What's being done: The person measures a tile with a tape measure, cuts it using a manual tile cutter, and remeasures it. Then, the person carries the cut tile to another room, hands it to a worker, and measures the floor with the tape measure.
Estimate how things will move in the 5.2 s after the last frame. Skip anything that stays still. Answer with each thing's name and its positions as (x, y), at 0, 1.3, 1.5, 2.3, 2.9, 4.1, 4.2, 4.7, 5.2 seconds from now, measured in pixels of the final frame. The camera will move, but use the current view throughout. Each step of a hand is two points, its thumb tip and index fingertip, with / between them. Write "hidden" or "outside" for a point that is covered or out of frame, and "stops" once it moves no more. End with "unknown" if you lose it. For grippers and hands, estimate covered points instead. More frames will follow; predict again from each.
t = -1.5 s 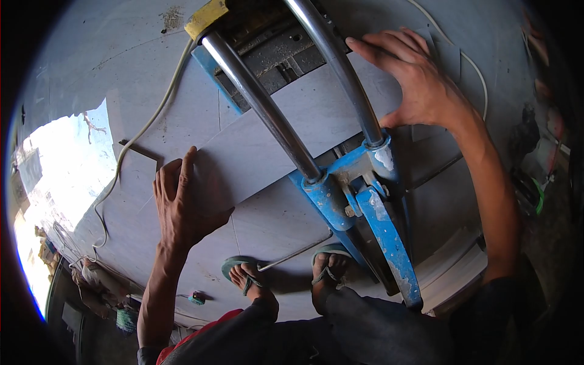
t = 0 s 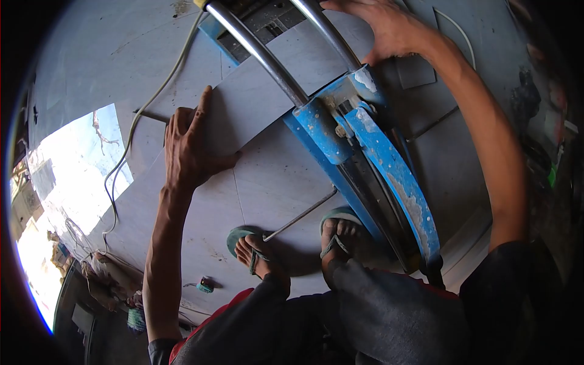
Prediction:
long light gray tile: (278, 78) (287, 70) (283, 73) (284, 71) (284, 74) (192, 221) stops
teal and pink tape measure: (205, 285) (205, 285) (205, 285) (205, 285) (205, 285) (205, 285) (205, 285) (206, 283) (190, 273)
blue tile cutter lever handle: (398, 178) (409, 174) (406, 177) (383, 138) (401, 149) (278, 341) stops
left hand: (230, 151)/(211, 90) (227, 158)/(206, 95) (230, 164)/(204, 100) (226, 158)/(203, 97) (227, 157)/(206, 96) (195, 253)/(161, 238) (197, 248)/(163, 232) (211, 290)/(192, 289) (191, 293)/(184, 277)
right hand: (367, 60)/(333, 2) (435, 262)/(428, 239) (434, 253)/(420, 260) (454, 209)/(423, 256) (444, 233)/(412, 255) unknown

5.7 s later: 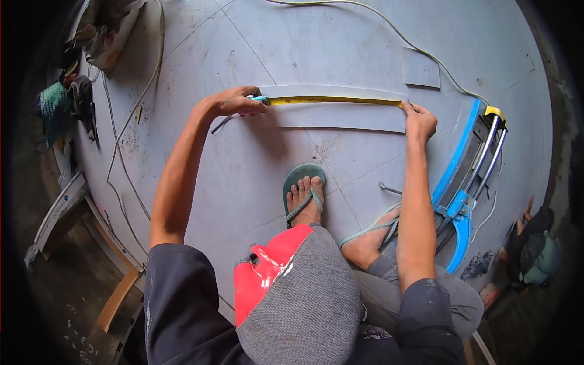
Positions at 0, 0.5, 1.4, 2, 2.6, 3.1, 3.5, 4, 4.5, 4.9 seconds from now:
long light gray tile: (334, 109) (334, 109) (334, 109) (334, 109) (327, 112) (428, 276) outside outside outside outside
teal and pink tape measure: (257, 100) (224, 103) (227, 92) (233, 97) (226, 184) outside hidden outside outside outside
left hand: (264, 109)/(260, 107) (233, 101)/(230, 107) (242, 84)/(225, 93) (246, 85)/(238, 100) (237, 188)/(234, 173) unknown
right hand: (404, 103)/(410, 107) (402, 103)/(408, 108) (402, 101)/(410, 107) (407, 100)/(411, 100) (366, 133)/(359, 86) outside/(485, 329) unknown

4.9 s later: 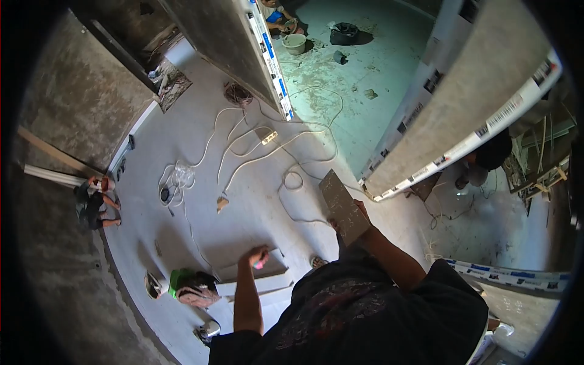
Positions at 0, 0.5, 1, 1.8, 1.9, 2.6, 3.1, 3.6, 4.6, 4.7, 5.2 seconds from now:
long light gray tile: (344, 206) (338, 109) (325, 55) (293, 12) (292, 11) outside outside outside outside outside hidden
teal and pink tape measure: (259, 262) (276, 182) (296, 112) (318, 41) (316, 42) (290, 16) (302, 10) (304, 12) (386, 7) (386, 2) outside
left hand: (268, 248)/(265, 259) (284, 172)/(283, 178) (280, 75)/(283, 80) (314, 42)/(319, 43) (313, 43)/(317, 44) (285, 18)/(289, 18) (300, 11)/(302, 14) (300, 6)/(302, 8) (355, 8)/(355, 9) outside outside
right hand: (355, 199)/(333, 207) (340, 92)/(330, 104) (322, 39)/(320, 53) (290, 2)/(290, 10) (289, 1)/(287, 8) (292, 13)/(291, 16) (304, 7)/(303, 8) (304, 10)/(305, 14) (387, 7)/(386, 7) (386, 1)/(385, 2) outside

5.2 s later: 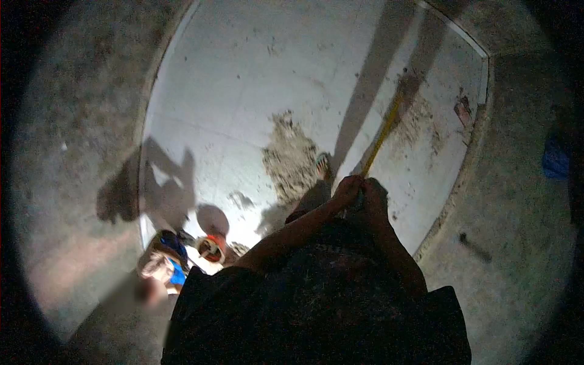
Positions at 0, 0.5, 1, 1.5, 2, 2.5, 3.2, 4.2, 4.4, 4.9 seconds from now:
teal and pink tape measure: (357, 198) (322, 6) outside outside outside outside stops
left hand: (360, 178)/(363, 182) (321, 3)/(323, 9) outside outside outside outside stops
right hand: (354, 189)/(351, 189) outside outside outside outside outside stops

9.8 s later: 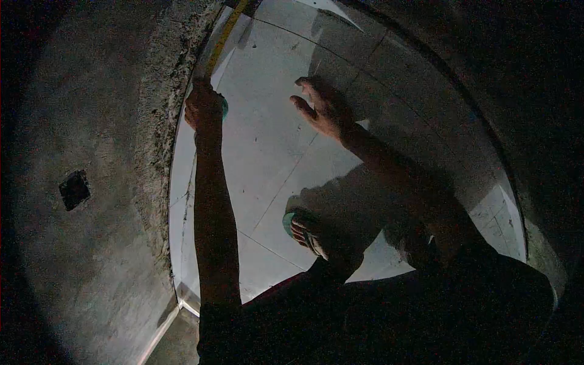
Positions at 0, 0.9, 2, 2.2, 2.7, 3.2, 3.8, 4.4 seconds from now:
teal and pink tape measure: (219, 107) (220, 104) (221, 102) (221, 103) (221, 102) (221, 103) (230, 303) outside
left hand: (211, 86)/(206, 86) (210, 89)/(201, 84) (212, 86)/(204, 84) (207, 84)/(199, 85) (209, 81)/(207, 87) (209, 80)/(207, 87) (234, 305)/(233, 294) outside
right hand: (293, 99)/(299, 82) (292, 100)/(299, 80) (293, 100)/(299, 81) (293, 99)/(299, 81) (293, 100)/(300, 83) (293, 100)/(299, 83) (316, 305)/(327, 278) unknown

